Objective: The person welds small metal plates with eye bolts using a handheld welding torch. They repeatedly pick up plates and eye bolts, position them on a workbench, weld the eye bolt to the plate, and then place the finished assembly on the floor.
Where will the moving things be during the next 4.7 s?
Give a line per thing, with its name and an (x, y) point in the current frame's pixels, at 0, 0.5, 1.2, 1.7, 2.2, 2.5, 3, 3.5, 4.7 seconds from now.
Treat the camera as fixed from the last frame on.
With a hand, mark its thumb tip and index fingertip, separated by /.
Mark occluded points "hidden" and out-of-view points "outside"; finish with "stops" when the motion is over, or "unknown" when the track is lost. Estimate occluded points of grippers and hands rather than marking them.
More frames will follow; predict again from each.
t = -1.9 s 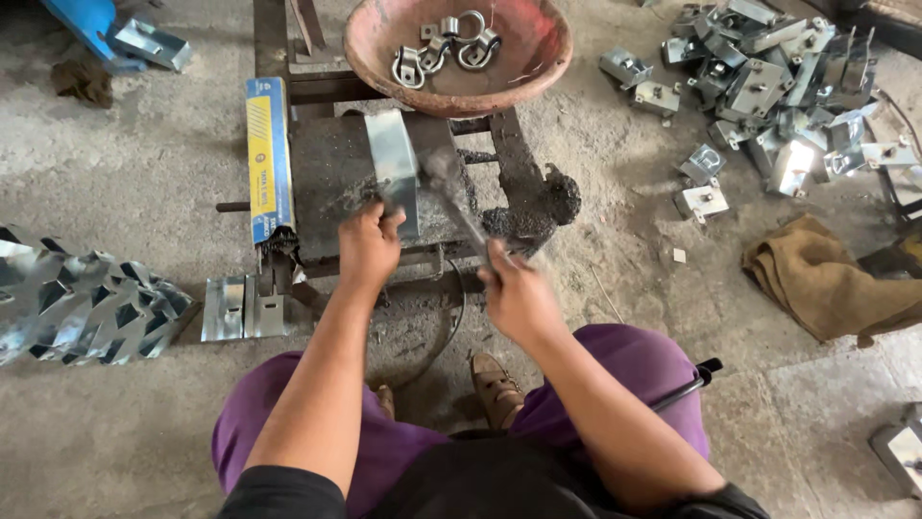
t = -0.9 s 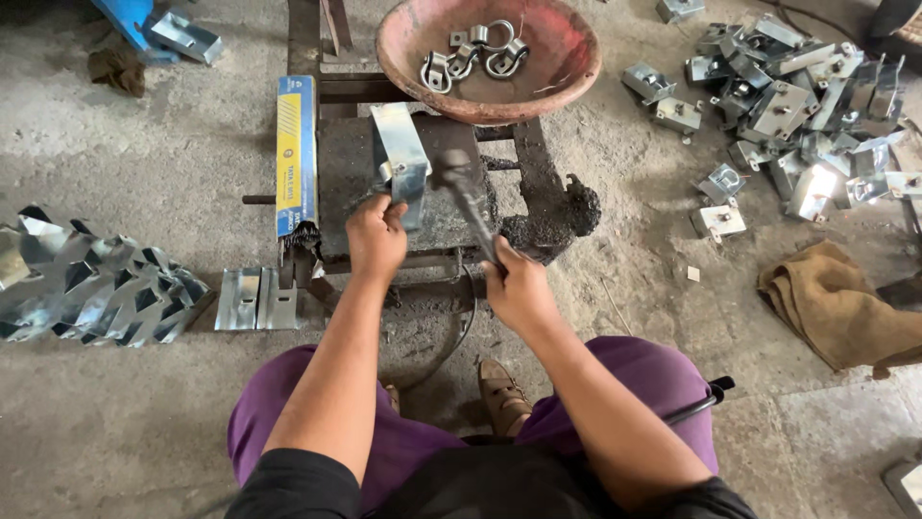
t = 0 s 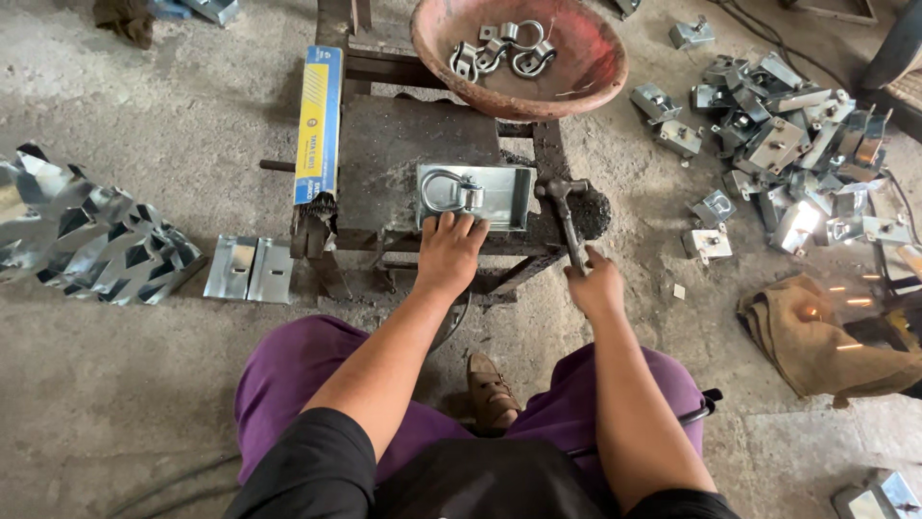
folded steel plate with ring fitted: (474, 198) (462, 168) (463, 196) (465, 195) (468, 193) (467, 194) stops
black welding electrode holder: hidden hidden (726, 285) (635, 280) (620, 277) (618, 277) (621, 275) (620, 272) (486, 325)
left hand: (471, 240)/(483, 223) (456, 200)/(458, 207) (428, 215)/(414, 201) (425, 218)/(413, 206) (426, 217)/(413, 204) (427, 217)/(413, 205) (426, 215)/(413, 204) (427, 217)/(412, 204) (482, 353)/(473, 331)
right hand: (568, 266)/(587, 242) (690, 375)/(685, 410) (783, 289)/(720, 277) (592, 305)/(653, 268) (581, 305)/(636, 264) (579, 306)/(633, 265) (582, 304)/(633, 263) (585, 301)/(632, 262) (476, 373)/(490, 327)

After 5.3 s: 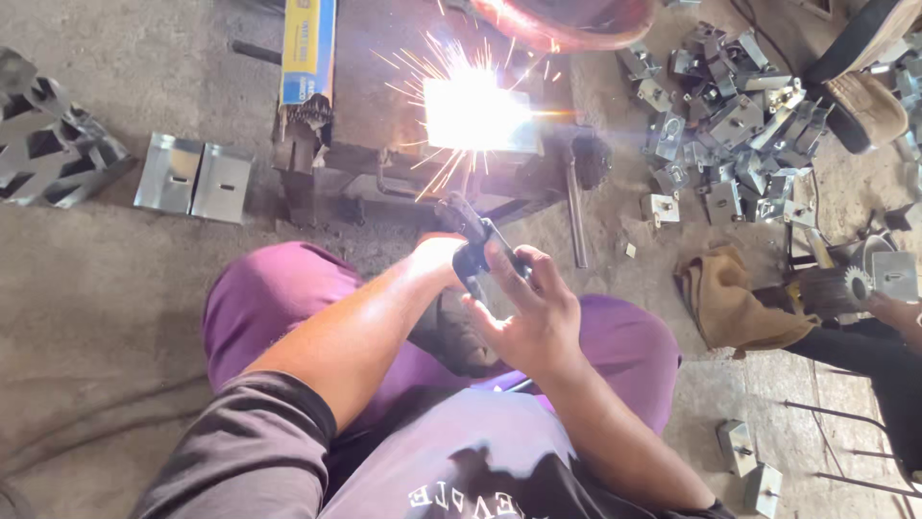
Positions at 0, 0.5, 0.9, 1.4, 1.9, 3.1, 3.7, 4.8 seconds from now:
right hand: (473, 300)/(489, 245) (474, 300)/(488, 248) (473, 298)/(490, 244) (475, 300)/(489, 246) (474, 297)/(489, 242) (472, 300)/(477, 249) (478, 298)/(487, 247) (636, 355)/(624, 365)

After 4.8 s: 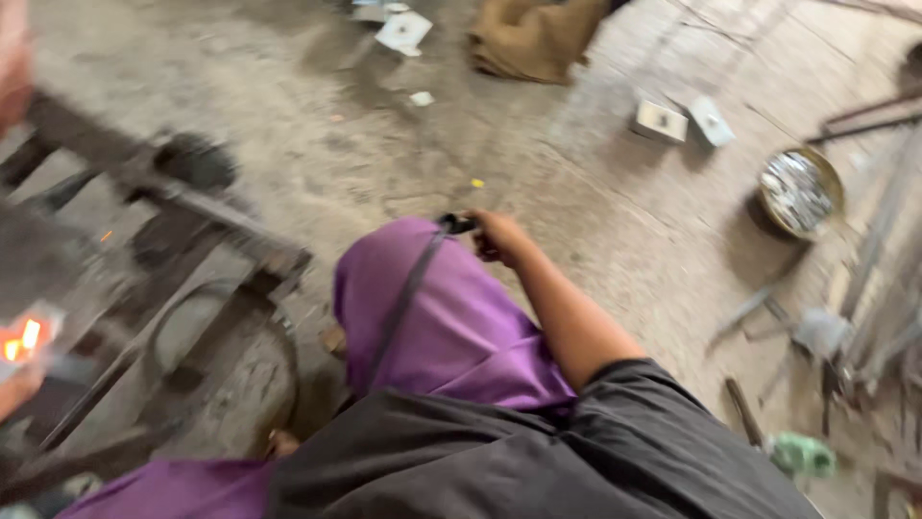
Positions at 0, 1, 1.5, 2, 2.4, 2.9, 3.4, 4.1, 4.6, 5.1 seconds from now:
folded steel plate with slot: (72, 494) (72, 494) (72, 494) (72, 494) (72, 494) outside (13, 418) (38, 357) stops
right hand: (469, 212)/(470, 230) (498, 157)/(501, 175) (308, 172)/(325, 182) (246, 187)/(259, 197) (202, 179)/(217, 186) (201, 203)/(223, 208) (156, 261)/(176, 264) (130, 325)/(121, 301) (111, 289)/(110, 275) (126, 269)/(130, 261)

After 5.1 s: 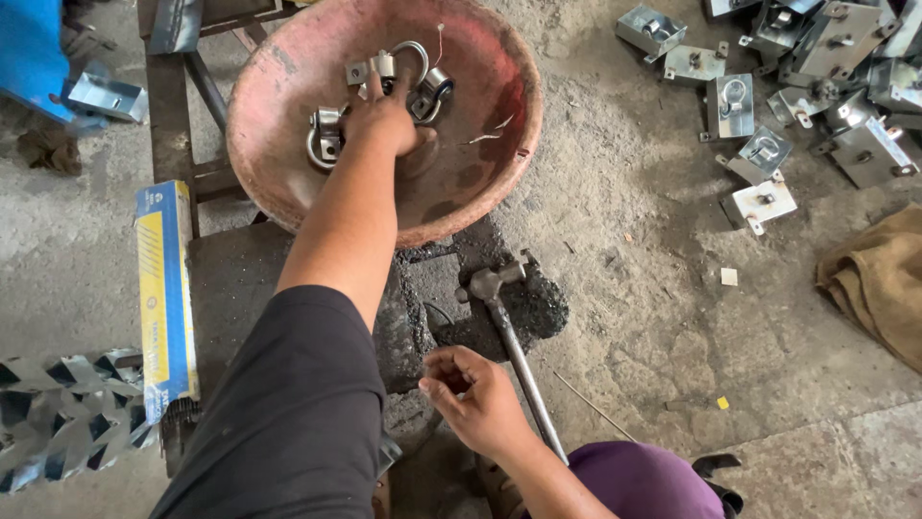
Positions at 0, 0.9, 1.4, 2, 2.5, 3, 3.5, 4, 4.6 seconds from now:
ball-peen hammer: (514, 350) (514, 350) (514, 350) (514, 350) (514, 350) (515, 303) (453, 379) hidden hidden
folded steel plate with slot: (328, 463) (328, 463) (310, 471) (287, 480) (298, 485) (309, 466) (299, 474) (307, 465) (286, 467)
steel eye ring with clip: (401, 63) (408, 175) (317, 352) (337, 460) (270, 423) (291, 406) (288, 417) (295, 410) (277, 412)
left hand: (433, 137)/(402, 65) (406, 194)/(391, 180) (327, 287)/(322, 282) (307, 436)/(316, 425) (257, 382)/(269, 376) (283, 365)/(279, 358) (288, 374)/(283, 362) (289, 367)/(286, 351) (273, 375)/(264, 355)
right hand: (421, 382)/(426, 365) (428, 385)/(433, 362) (370, 445)/(367, 391) outside (434, 458)/(445, 396) (526, 356)/(549, 312) (489, 457)/(503, 408) outside unknown

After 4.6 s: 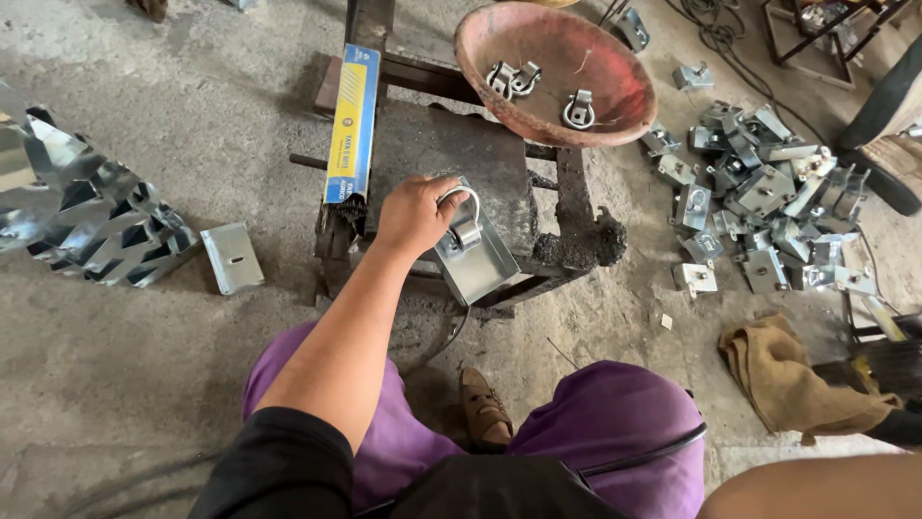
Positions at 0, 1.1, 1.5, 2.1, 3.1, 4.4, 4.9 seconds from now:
ball-peen hammer: hidden hidden (527, 280) (596, 255) (614, 234) stops
black welding electrode holder: hidden hidden hidden hidden hidden (607, 299) (585, 289)
folded steel plate with slot: (471, 248) (465, 251) (461, 251) (482, 253) (464, 185) stops
steel eye ring with clip: (462, 216) (457, 233) (449, 230) (484, 236) hidden hidden hidden
left hand: (463, 194)/(455, 181) (453, 213)/(438, 205) (441, 207)/(432, 196) (477, 201)/(469, 209) (470, 175)/(468, 166) (450, 162)/(453, 163) (447, 163)/(451, 162)
right hand: outside (907, 436)/(915, 393) (537, 342)/(535, 327) (600, 288)/(609, 272) (672, 390)/(652, 406) (576, 305)/(605, 294) (555, 299)/(585, 282)

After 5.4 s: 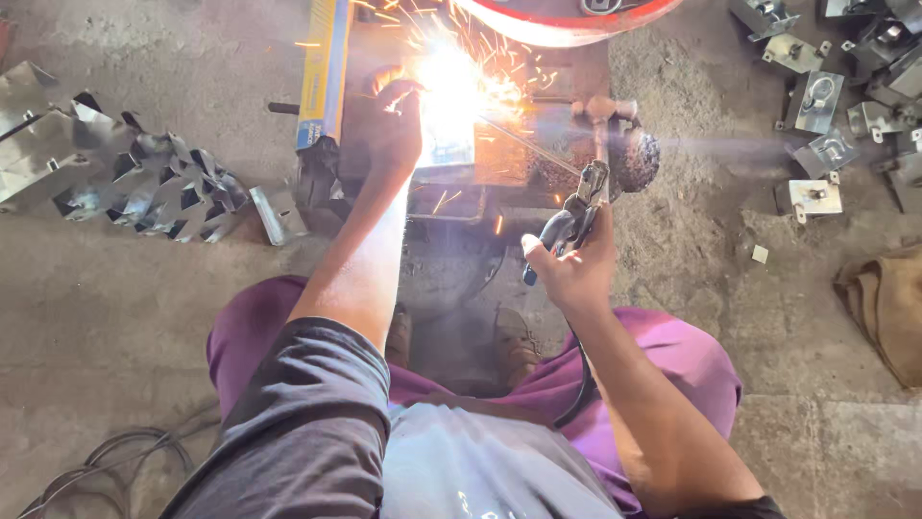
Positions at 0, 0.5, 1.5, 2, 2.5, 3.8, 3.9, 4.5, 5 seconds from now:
black welding electrode holder: (569, 221) (566, 219) (642, 193) (615, 188) (594, 186) (608, 189) (612, 194) (696, 176) (678, 184)
left hand: (414, 90)/(420, 86) (413, 87)/(419, 89) (406, 104)/(379, 90) (483, 165)/(395, 136) (478, 169)/(392, 137) (478, 169)/(394, 138) (479, 166)/(395, 135) (468, 160)/(390, 129) (389, 166)/(462, 144)
right hand: (529, 238)/(565, 214) (528, 237)/(567, 208) (649, 167)/(645, 169) (583, 191)/(608, 178) (558, 201)/(583, 185) (575, 190)/(606, 171) (586, 186)/(615, 168) (667, 157)/(700, 158) (669, 159)/(685, 164)

